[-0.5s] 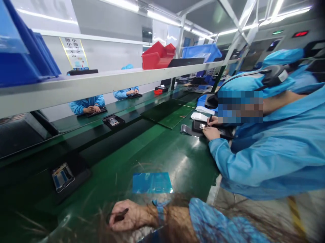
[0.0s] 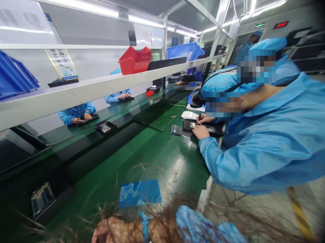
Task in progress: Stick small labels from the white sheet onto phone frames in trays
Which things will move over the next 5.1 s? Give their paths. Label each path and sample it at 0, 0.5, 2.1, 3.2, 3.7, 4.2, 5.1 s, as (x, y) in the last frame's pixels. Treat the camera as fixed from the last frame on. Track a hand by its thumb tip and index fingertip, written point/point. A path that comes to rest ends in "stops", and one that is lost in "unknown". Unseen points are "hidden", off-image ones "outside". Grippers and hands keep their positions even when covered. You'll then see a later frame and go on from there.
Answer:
black tweezers: hidden (113, 210) (121, 238) stops

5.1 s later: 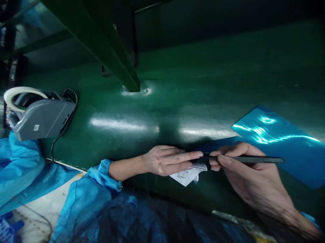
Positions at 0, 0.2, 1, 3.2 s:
black tweezers: (246, 159) (264, 164) hidden hidden
white label sheet with blue film strip: (190, 169) (191, 168) (248, 188) (184, 200)
black tray with phone frame: hidden hidden outside (186, 150)
left hand: (189, 168)/(189, 169) (187, 166)/(190, 165) (244, 173)/(240, 168) (174, 197)/(178, 190)
right hand: (218, 159)/(227, 160) (227, 160)/(240, 161) unknown

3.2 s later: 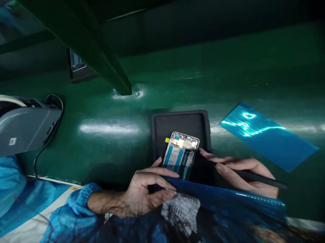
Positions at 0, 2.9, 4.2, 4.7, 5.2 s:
black tweezers: hidden hidden (210, 180) (223, 161) (240, 138)
white label sheet with blue film strip: (187, 202) (192, 183) (185, 170) (182, 170) (184, 179)
left hand: (177, 201)/(181, 193) (184, 182)/(185, 182) (181, 166)/(182, 165) (181, 166)/(181, 163) (182, 174)/(181, 174)

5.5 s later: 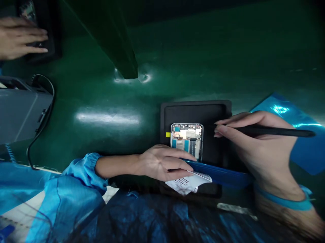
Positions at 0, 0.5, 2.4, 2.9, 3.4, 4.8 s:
black tweezers: (262, 130) (256, 133) (238, 116) outside hidden (238, 154)
white label sheet with blue film strip: (194, 178) (194, 178) hidden hidden hidden (197, 152)
black tray with phone frame: (194, 146) (194, 146) (186, 119) (219, 25) outside outside
right hand: (213, 127)/(225, 129) (209, 127)/(219, 129) (241, 121)/(234, 126) outside unknown

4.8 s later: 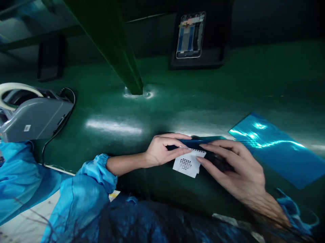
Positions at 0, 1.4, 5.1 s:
black tweezers: (223, 161) (236, 165) (239, 181)
white label sheet with blue film strip: (190, 158) (191, 167) (191, 178)
left hand: (192, 153)/(190, 152) (194, 166)/(196, 170) (197, 175)/(195, 171)
right hand: (200, 155)/(198, 148) (224, 165)/(230, 169) (215, 178)/(217, 180)

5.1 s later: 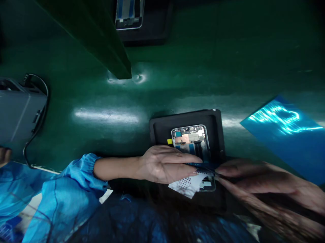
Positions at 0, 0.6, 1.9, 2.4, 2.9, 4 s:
black tweezers: (254, 192) (264, 198) (260, 195) stops
left hand: (197, 177)/(195, 173) (200, 177)/(197, 172) (197, 174)/(194, 171) (195, 174)/(194, 171) (193, 174)/(198, 173) (190, 174)/(193, 176)
right hand: (221, 187)/(223, 186) (267, 201)/(237, 194) (232, 183)/(242, 195) (257, 193)/(241, 192) unknown

